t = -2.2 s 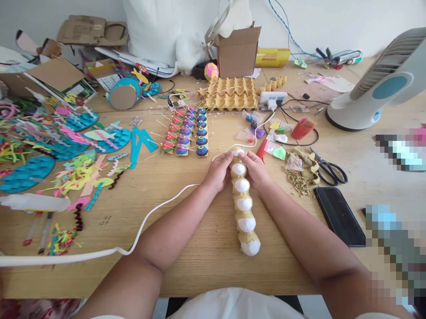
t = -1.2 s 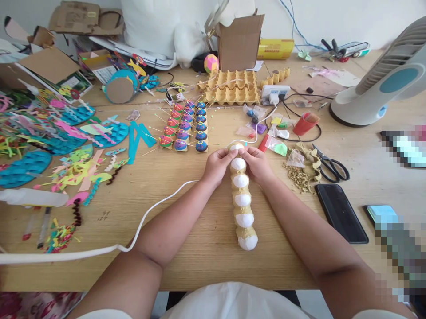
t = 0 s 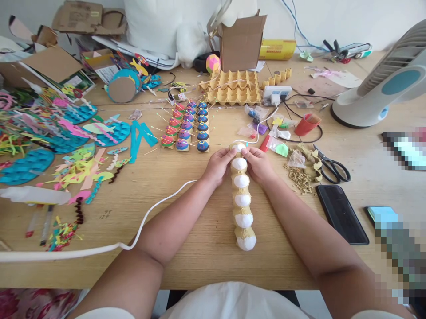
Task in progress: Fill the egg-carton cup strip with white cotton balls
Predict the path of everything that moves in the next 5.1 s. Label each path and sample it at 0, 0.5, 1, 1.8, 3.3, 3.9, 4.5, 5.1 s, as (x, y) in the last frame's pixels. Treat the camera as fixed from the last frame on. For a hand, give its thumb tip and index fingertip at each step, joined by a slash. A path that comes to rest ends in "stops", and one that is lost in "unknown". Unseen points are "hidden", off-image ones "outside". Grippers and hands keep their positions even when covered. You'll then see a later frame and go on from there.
right hand: (241, 148)/(241, 154) (244, 146)/(242, 153) (244, 145)/(243, 153) (241, 146)/(238, 144) (242, 148)/(252, 153) stops

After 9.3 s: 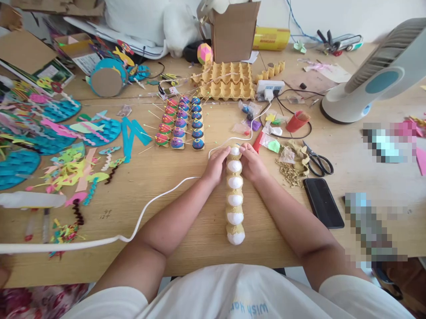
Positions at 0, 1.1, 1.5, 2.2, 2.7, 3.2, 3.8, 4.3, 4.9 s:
egg-carton strip with white cotton balls: (234, 195) (235, 195) (234, 195) (235, 190) (242, 188) stops

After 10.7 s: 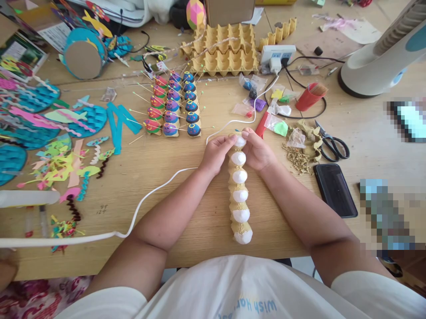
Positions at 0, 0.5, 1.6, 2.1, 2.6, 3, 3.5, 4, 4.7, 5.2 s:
egg-carton strip with white cotton balls: (239, 188) (239, 188) (237, 181) (237, 180) (239, 180) (240, 180) (249, 177) stops
left hand: (238, 133)/(233, 146) (238, 132)/(234, 145) (225, 126)/(230, 139) (215, 118)/(227, 137) (227, 126)/(225, 138) (228, 129)/(226, 137) (230, 135)/(227, 138) (231, 131)/(228, 138) (231, 134)/(227, 140) (230, 131)/(230, 138)
right hand: (239, 128)/(249, 136) (240, 129)/(249, 135) (239, 129)/(250, 135) (243, 123)/(251, 134) (244, 122)/(252, 133) (244, 124)/(252, 133) (245, 123)/(254, 134) (246, 122)/(255, 134) (244, 123)/(253, 134) (248, 121)/(254, 134)

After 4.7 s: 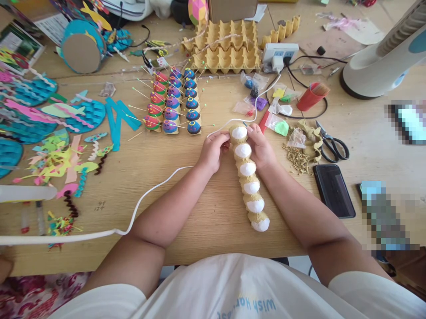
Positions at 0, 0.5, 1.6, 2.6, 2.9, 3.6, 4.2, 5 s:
egg-carton strip with white cotton balls: (249, 178) (250, 176) (244, 176) (241, 179) (241, 180) (241, 183) (239, 182) (239, 179)
left hand: (231, 133)/(227, 139) (230, 129)/(230, 137) (229, 125)/(228, 135) (229, 125)/(231, 133) (230, 123)/(232, 133) stops
right hand: (245, 121)/(254, 133) (249, 119)/(255, 133) (244, 124)/(252, 133) (241, 125)/(249, 135) (241, 125)/(250, 134) (241, 126)/(250, 134) (243, 124)/(249, 134) (239, 128)/(249, 135)

